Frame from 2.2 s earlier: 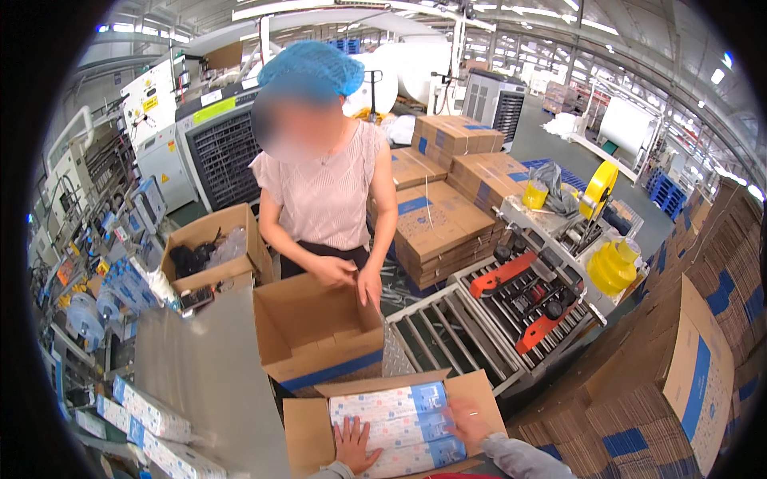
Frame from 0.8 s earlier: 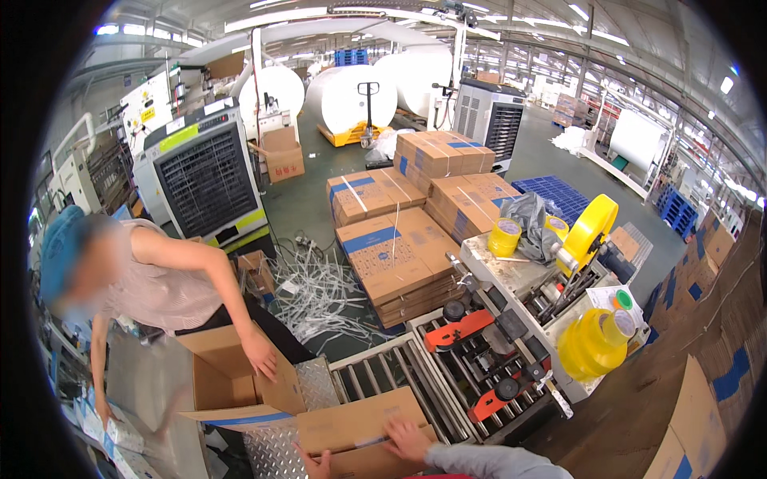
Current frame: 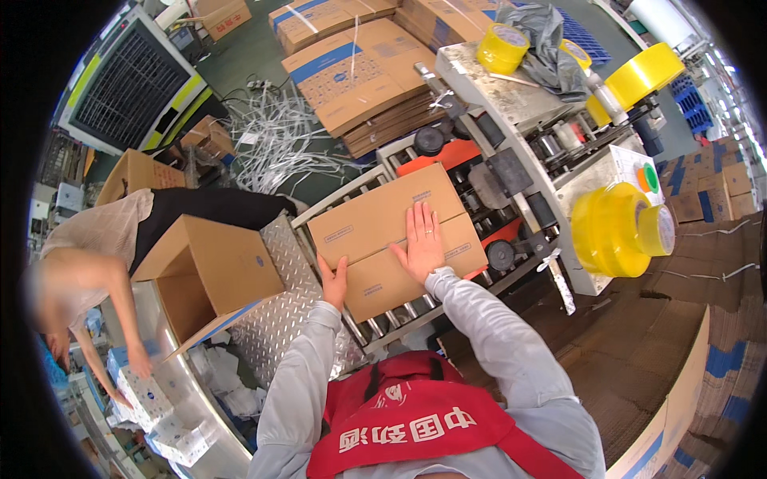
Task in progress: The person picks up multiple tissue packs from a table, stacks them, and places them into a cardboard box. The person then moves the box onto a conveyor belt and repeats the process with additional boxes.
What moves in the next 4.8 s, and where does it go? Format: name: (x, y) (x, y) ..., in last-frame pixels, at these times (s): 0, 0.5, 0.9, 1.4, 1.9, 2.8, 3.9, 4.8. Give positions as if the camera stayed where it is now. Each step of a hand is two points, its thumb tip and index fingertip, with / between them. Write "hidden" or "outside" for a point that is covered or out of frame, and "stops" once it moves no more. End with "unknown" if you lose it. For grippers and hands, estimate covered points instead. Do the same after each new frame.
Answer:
cardboard box with blue stripe: (395, 242) (442, 215) (433, 334) (433, 334) (433, 334) hidden hidden hidden
cardboard box with blue stripe: (671, 413) (671, 413) (671, 413) outside (361, 392) (303, 341) (279, 334) (304, 325)
left hand: (339, 261)/(315, 251) (404, 287)/(399, 267) (287, 364)/(289, 363) (289, 367)/(293, 361) (212, 376)/(219, 355) (250, 416)/(225, 385) (304, 381)/(288, 373) (222, 395)/(237, 379)
right hand: (391, 247)/(404, 213) (432, 243)/(422, 228) (419, 397)/(414, 386) outside unknown

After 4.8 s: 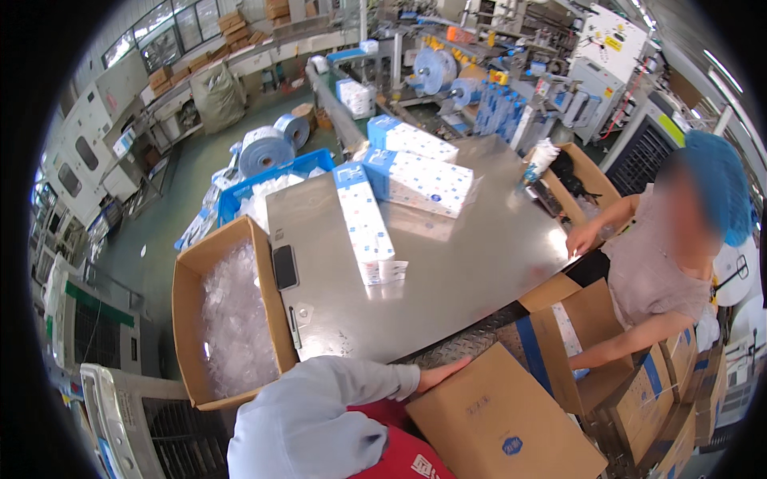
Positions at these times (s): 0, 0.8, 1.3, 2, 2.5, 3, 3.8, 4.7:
cardboard box with blue stripe: (503, 425) (495, 385) (476, 413) (463, 395) (473, 392) (452, 386) (474, 405) (467, 411)
blue and white tissue pack: hidden hidden hidden hidden hidden hidden (411, 169) (450, 230)
blue and white tissue pack: hidden hidden hidden hidden hidden hidden (375, 158) (417, 162)
left hand: (466, 364)/(474, 376) (495, 393)/(502, 379) (474, 388)/(483, 360) (418, 366)/(430, 357) (440, 429)/(438, 414) (414, 364)/(426, 344) (406, 286)/(410, 275) (408, 194)/(411, 163)
right hand: outside (465, 400)/(478, 386) (502, 463)/(514, 463) (484, 446)/(478, 451) (473, 435)/(489, 440) (468, 443)/(486, 438) (475, 460)/(483, 459) (410, 266)/(451, 236)

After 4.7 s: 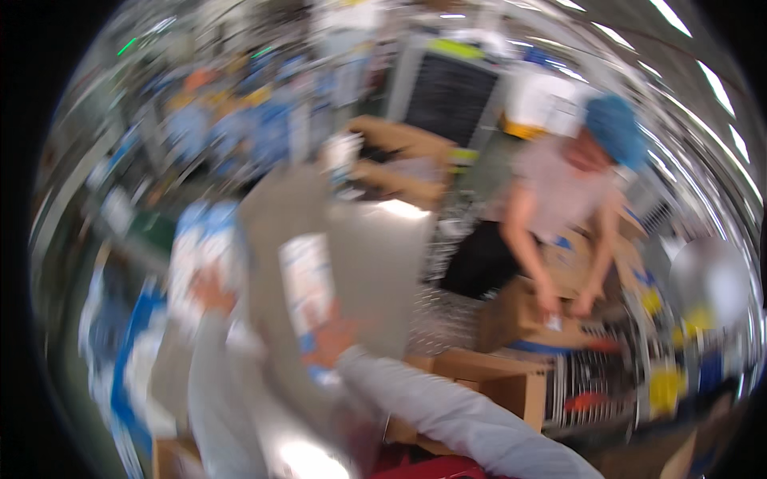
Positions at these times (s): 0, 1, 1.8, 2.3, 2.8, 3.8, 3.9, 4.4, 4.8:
blue and white tissue pack: (312, 305) (642, 316) (449, 405) (444, 416) (446, 399) (447, 374) (445, 379) (450, 379) hidden
blue and white tissue pack: (221, 257) (515, 378) (442, 428) (444, 408) (444, 408) (444, 408) (444, 408) (444, 408) hidden
blue and white tissue pack: (188, 257) (188, 257) (204, 289) (216, 280) (309, 422) (449, 422) (449, 422) (449, 422) hidden
blue and white tissue pack: hidden (167, 285) (167, 285) (167, 285) (167, 285) (167, 285) (167, 285) (220, 313) (228, 328)
small clear plastic piece: hidden hidden hidden hidden outside (430, 420) hidden hidden hidden
left hand: (237, 294)/(215, 263) (475, 422)/(479, 381) (253, 335)/(225, 315) (234, 340)/(202, 329) outside (423, 430)/(422, 427) (471, 424)/(461, 410) (269, 350)/(234, 312) (242, 378)/(208, 357)
right hand: (308, 361)/(313, 304) (609, 348)/(658, 312) (428, 430)/(423, 410) (438, 395)/(433, 386) (339, 425)/(284, 395) (452, 387)/(438, 362) (455, 398)/(447, 374) (459, 401)/(454, 392) (252, 283)/(242, 263)

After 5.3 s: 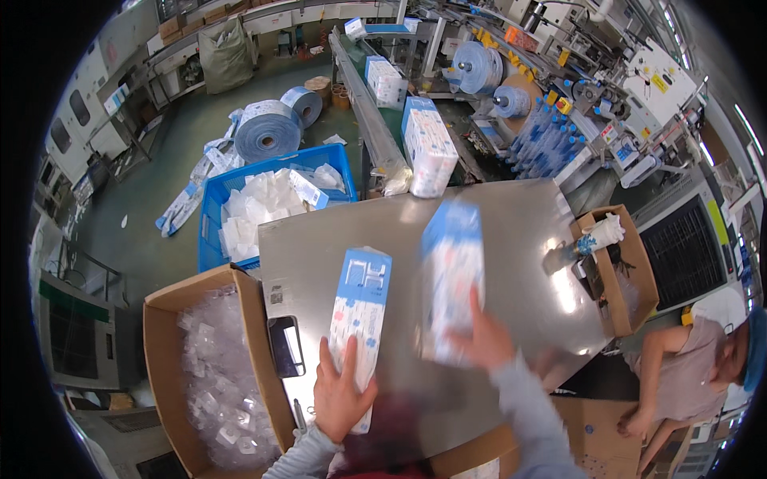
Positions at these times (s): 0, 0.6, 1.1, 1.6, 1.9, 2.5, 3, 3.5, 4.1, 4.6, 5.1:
blue and white tissue pack: (360, 329) (374, 369) (375, 372) (401, 371) (549, 474) outside outside outside outside stops
blue and white tissue pack: (453, 281) (427, 374) (426, 374) (462, 390) outside outside outside stops
blue and white tissue pack: (428, 144) (476, 228) (471, 374) (510, 403) hidden outside outside outside outside stops
left hand: (372, 384)/(350, 341) (389, 423)/(371, 383) (378, 379)/(366, 359) (391, 411)/(398, 381) outside/(526, 471) outside outside outside outside outside outside
right hand: (452, 327)/(483, 281) (470, 266)/(504, 228) (473, 372)/(471, 363) (491, 436)/(491, 412) outside outside outside outside outside outside outside

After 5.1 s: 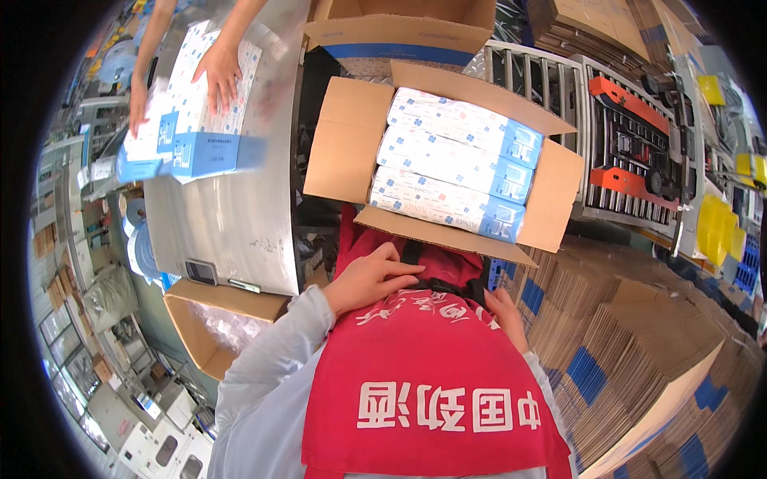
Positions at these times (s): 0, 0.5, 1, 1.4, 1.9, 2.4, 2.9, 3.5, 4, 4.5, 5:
cardboard box with blue stripe: (446, 164) (446, 164) (446, 166) (494, 121) (534, 122) (543, 130) (554, 111) (641, 113) (677, 160) stops
cardboard box with blue stripe: (659, 413) (659, 413) (659, 413) (659, 413) (659, 413) (659, 413) (659, 413) (659, 413) (659, 413) (659, 413) (640, 445)
blue and white tissue pack: (465, 126) (465, 126) (461, 126) (501, 97) hidden hidden hidden hidden hidden hidden hidden
blue and white tissue pack: (455, 164) (455, 164) (452, 164) (499, 131) hidden hidden hidden hidden hidden hidden hidden
blue and white tissue pack: (446, 205) (446, 205) (441, 204) (500, 165) hidden hidden hidden hidden hidden hidden hidden
left hand: (406, 285)/(414, 270) (352, 258)/(352, 250) (322, 163)/(323, 149) (388, 153)/(381, 136) (509, 170)/(502, 129) (483, 127)/(447, 106) (464, 116)/(439, 107) (562, 92)/(547, 76) (574, 195)/(579, 178) (405, 191)/(409, 181) (401, 172)/(404, 168)
right hand: (475, 310)/(475, 292) (447, 292)/(442, 289) (549, 213)/(550, 208) (570, 151)/(573, 162) (538, 136)/(541, 122) (540, 166)/(550, 138) (549, 126)/(551, 95) (601, 120)/(618, 106) (594, 164)/(604, 154) (639, 340)/(658, 335) (647, 439)/(656, 447)

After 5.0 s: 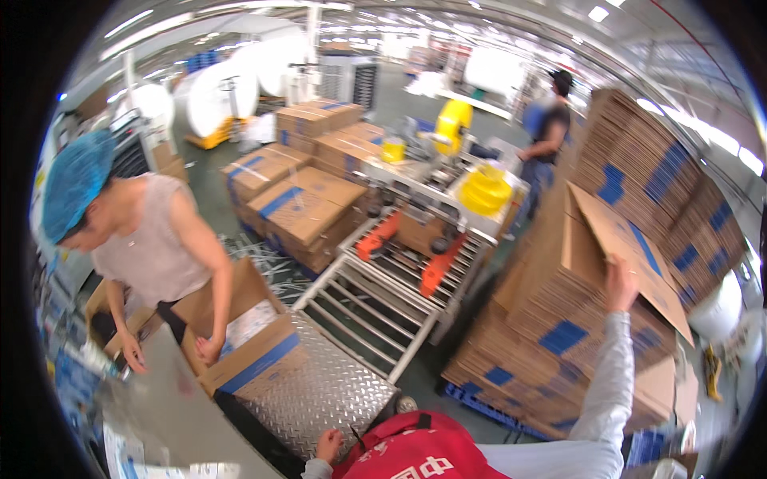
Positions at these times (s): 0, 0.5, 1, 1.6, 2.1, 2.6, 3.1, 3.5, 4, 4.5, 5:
cardboard box with blue stripe: (629, 257) (413, 301) (328, 382) (342, 365) (367, 373) (323, 395) (322, 370) (324, 376) (333, 389) (329, 396) (342, 377)
left hand: (335, 432)/(334, 428) (267, 412)/(271, 399) (237, 431)/(211, 450) (317, 403)/(283, 379) (406, 413)/(371, 401) (266, 427)/(241, 419) (266, 437)/(285, 428) (293, 414)/(282, 412) (287, 426)/(281, 420) (299, 427)/(283, 439) (151, 478)/(128, 475)
right hand: (603, 265)/(608, 253) (568, 301)/(535, 274) (393, 309)/(390, 293) (361, 342)/(357, 308) (369, 355)/(349, 334) (356, 343)/(357, 341) (394, 313)/(387, 301) (315, 454)/(305, 444) (371, 348)/(367, 320) (364, 360)/(364, 352) (348, 337)/(345, 323)

